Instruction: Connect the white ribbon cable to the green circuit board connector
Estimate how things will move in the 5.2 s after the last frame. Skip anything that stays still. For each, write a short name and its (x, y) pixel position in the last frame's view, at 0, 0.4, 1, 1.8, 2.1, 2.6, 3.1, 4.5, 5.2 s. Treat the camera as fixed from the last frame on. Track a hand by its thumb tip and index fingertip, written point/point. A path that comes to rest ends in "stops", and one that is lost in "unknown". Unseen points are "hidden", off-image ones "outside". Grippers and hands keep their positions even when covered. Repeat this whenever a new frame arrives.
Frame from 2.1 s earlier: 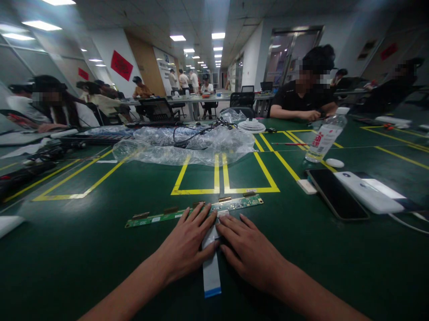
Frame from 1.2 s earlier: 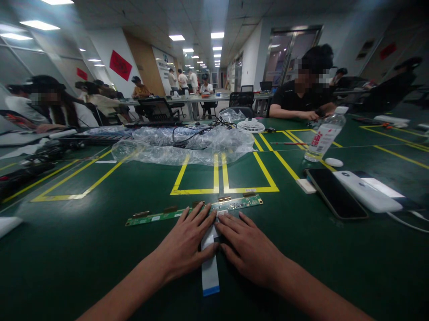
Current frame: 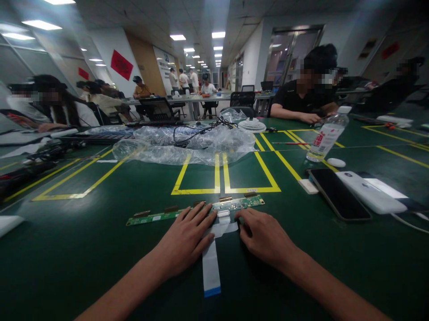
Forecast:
long green circuit board: (196, 210) hidden hidden hidden hidden hidden (181, 208) (100, 213) (106, 207)
white ribbon cable with blue tip: (211, 254) (211, 255) (211, 254) (211, 255) (211, 254) (203, 249) (195, 245) (145, 200) (202, 235)
right hand: (243, 227)/(237, 223) (246, 229)/(239, 229) (244, 226)/(238, 230) (243, 234)/(227, 229) (245, 229)/(237, 232) (248, 225)/(242, 231) (248, 225)/(241, 230) (245, 225)/(238, 227) (242, 224)/(236, 225)

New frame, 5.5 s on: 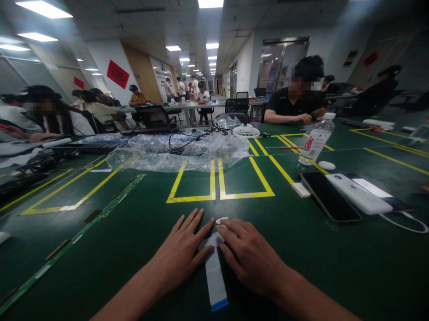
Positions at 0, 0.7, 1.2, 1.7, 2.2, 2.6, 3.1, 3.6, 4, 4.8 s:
long green circuit board: (99, 218) (90, 224) (135, 219) (188, 220) (188, 222) (189, 223) (189, 222) (190, 221) (191, 221) (157, 219)
white ribbon cable with blue tip: (213, 263) (214, 264) (212, 259) (209, 265) (209, 265) (208, 264) (209, 264) (211, 264) (211, 265) (188, 237)
left hand: (212, 248)/(215, 220) (131, 206)/(122, 201) (169, 216)/(160, 202) (211, 243)/(212, 215) unknown
right hand: (223, 247)/(214, 231) (226, 254)/(214, 232) (230, 250)/(216, 230) (226, 254)/(212, 233) (225, 253)/(211, 232) (224, 254)/(212, 231) (227, 248)/(211, 230) (230, 246)/(212, 231) (229, 243)/(213, 233) (230, 237)/(218, 226)

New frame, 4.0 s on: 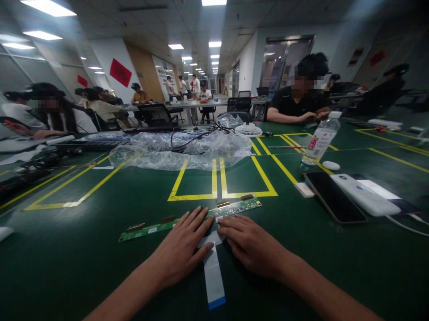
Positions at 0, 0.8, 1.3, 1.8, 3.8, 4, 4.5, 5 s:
long green circuit board: (192, 219) (158, 217) (99, 221) (96, 221) (99, 223) (108, 223) (132, 226) (158, 219)
white ribbon cable with blue tip: (212, 264) (190, 236) (139, 209) (141, 209) (212, 260) stops
left hand: (212, 246)/(216, 216) (186, 221)/(183, 205) (135, 204)/(122, 204) (138, 204)/(119, 202) (140, 202)/(125, 204) (148, 204)/(134, 202) (171, 214)/(158, 201) (193, 225)/(186, 205)
right hand: (231, 243)/(215, 233) (232, 237)/(220, 225) (232, 239)/(220, 228) (232, 239)/(220, 229) (224, 255)/(214, 229) unknown

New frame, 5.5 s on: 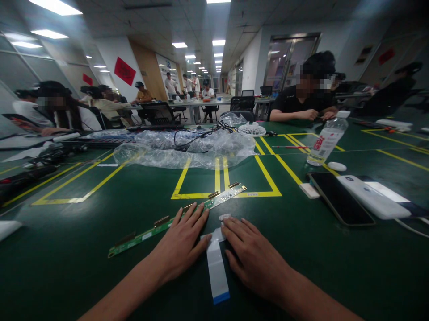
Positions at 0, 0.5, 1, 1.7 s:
long green circuit board: (182, 218) (186, 219) (190, 221) (190, 222)

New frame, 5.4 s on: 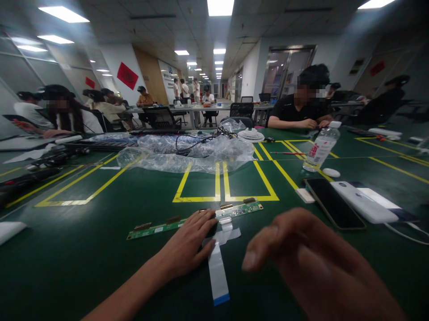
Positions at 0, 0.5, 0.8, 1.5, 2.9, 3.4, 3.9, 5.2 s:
long green circuit board: (196, 220) (189, 223) (147, 226) (111, 233) (114, 223) (120, 223) (177, 216) (200, 220)
white ribbon cable with blue tip: (217, 261) (216, 253) (181, 222) (152, 215) (224, 254) (224, 255) (222, 258) (219, 260)
left hand: (214, 243)/(220, 220) (213, 239)/(214, 214) (177, 219)/(171, 204) (146, 215)/(133, 206) (199, 220)/(197, 204) (153, 207)/(138, 203) (203, 228)/(199, 205) (223, 247)/(226, 216)
right hand: (277, 221)/(260, 225) (242, 226)/(242, 232) (239, 232)/(238, 238) (237, 235)/(235, 240) (232, 247)/(225, 225) (233, 249)/(224, 228) (233, 250)/(222, 231) (231, 252)/(218, 231)

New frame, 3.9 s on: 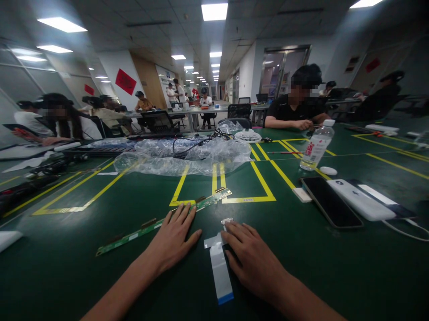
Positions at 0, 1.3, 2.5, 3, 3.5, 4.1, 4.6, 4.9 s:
long green circuit board: (172, 219) (194, 224) stops
left hand: (200, 231)/(195, 207) (219, 250)/(222, 218) (218, 245)/(223, 217) stops

